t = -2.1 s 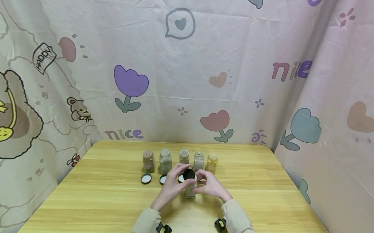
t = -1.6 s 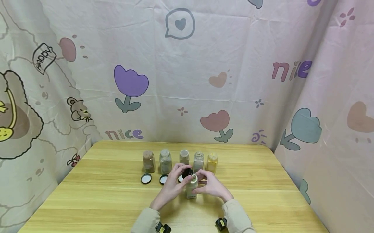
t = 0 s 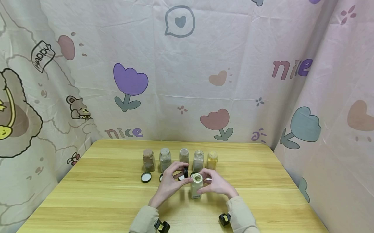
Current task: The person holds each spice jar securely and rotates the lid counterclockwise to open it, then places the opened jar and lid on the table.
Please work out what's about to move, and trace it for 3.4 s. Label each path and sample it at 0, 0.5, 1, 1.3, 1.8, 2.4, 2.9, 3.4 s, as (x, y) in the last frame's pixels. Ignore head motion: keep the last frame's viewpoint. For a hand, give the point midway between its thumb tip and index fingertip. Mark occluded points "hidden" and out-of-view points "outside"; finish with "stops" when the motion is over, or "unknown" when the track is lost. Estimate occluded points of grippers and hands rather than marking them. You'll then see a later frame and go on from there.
glass jar of pale beige spice: (196, 187) (202, 187) (210, 188) (216, 187) (223, 182) (228, 172) (227, 166) (227, 164)
right hand: (193, 188) (200, 188) (209, 189) (215, 189) (222, 183) (226, 171) (228, 165) (229, 164)

